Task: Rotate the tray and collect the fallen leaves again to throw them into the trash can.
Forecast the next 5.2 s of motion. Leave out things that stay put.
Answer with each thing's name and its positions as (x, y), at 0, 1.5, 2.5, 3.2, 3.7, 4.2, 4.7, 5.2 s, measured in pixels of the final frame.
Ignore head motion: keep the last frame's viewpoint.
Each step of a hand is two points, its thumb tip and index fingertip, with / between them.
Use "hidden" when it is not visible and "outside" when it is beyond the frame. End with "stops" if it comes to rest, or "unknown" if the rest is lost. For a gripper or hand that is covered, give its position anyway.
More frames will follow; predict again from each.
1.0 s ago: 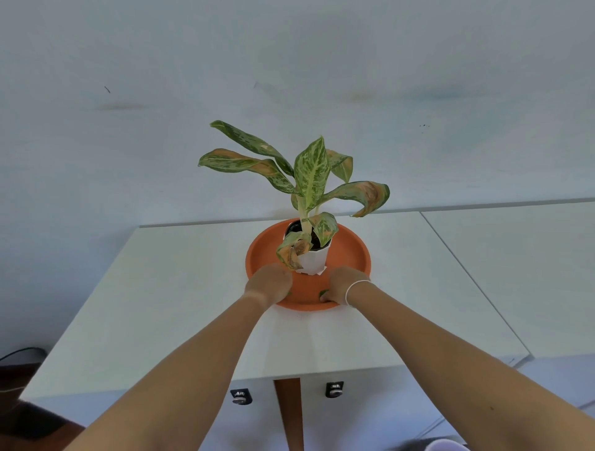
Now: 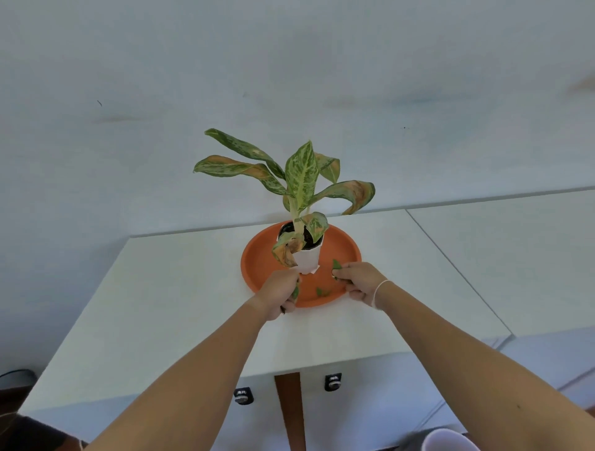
bunch of green fallen leaves: (294, 294) hidden (444, 287) (529, 442) outside hidden hidden hidden
bunch of green fallen leaves: (337, 267) (388, 285) (486, 312) outside outside hidden hidden hidden
left hand: (293, 285)/(292, 282) (330, 286)/(313, 286) (445, 284)/(435, 282) (531, 430)/(537, 440) (477, 448)/outside (496, 443)/outside (552, 411)/(534, 419) (519, 319)/(503, 307)
right hand: (334, 275)/(343, 274) (377, 271)/(384, 279) (476, 293)/(480, 301) outside outside outside (580, 438)/(563, 441) (542, 313)/(544, 307)

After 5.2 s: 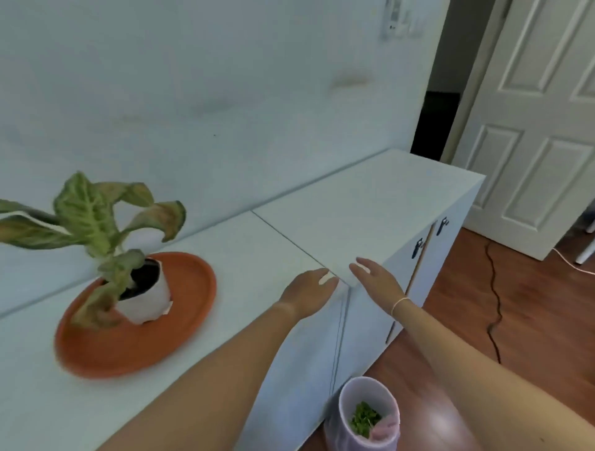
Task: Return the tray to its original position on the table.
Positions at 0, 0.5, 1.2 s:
left hand: (336, 276)/(328, 269) (169, 331)/(168, 320) (118, 375)/(117, 378)
right hand: (350, 263)/(353, 256) (216, 301)/(224, 284) (196, 315)/(199, 286)

